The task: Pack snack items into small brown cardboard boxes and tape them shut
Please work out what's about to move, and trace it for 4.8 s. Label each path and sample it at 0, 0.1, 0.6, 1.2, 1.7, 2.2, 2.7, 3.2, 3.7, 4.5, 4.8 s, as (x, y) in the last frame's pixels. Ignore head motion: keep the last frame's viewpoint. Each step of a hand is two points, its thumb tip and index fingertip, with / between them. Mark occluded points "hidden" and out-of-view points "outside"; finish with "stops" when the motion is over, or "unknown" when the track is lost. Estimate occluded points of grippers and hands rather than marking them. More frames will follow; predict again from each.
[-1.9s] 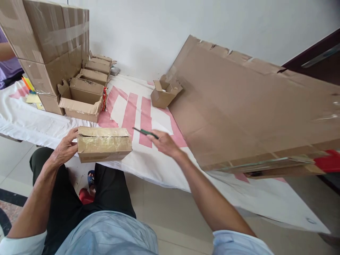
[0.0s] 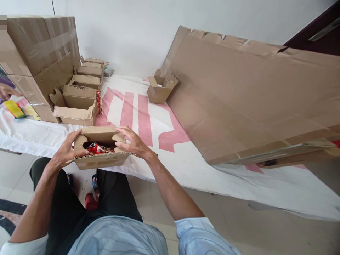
red snack bag: (99, 149) (99, 149) (99, 149) (99, 149) (99, 149) (99, 149) (99, 149) (92, 153) (94, 151) (96, 148) (98, 136)
left hand: (89, 150)/(83, 130) (89, 148)/(83, 129) (88, 148)/(84, 134) (93, 162)/(91, 150) (100, 152)/(93, 153) (83, 149)/(86, 141) (92, 148)/(90, 149) (79, 149)/(80, 146) (95, 163)/(87, 147) (95, 163)/(85, 142) (94, 162)/(83, 139)
right hand: (115, 144)/(112, 131) (114, 141)/(111, 130) (113, 135)/(112, 132) (113, 136)/(111, 133) (112, 144)/(105, 132) (133, 138)/(127, 136) (112, 147)/(111, 148) (105, 155)/(108, 154) (108, 150)/(113, 152) (109, 142)/(111, 147) (118, 128)/(121, 135)

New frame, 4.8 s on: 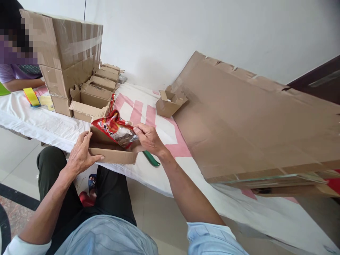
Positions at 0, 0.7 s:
red snack bag: (116, 131) (116, 123)
left hand: (102, 156)/(95, 133) (111, 126)/(107, 127)
right hand: (131, 128)/(132, 135) (127, 124)/(124, 130)

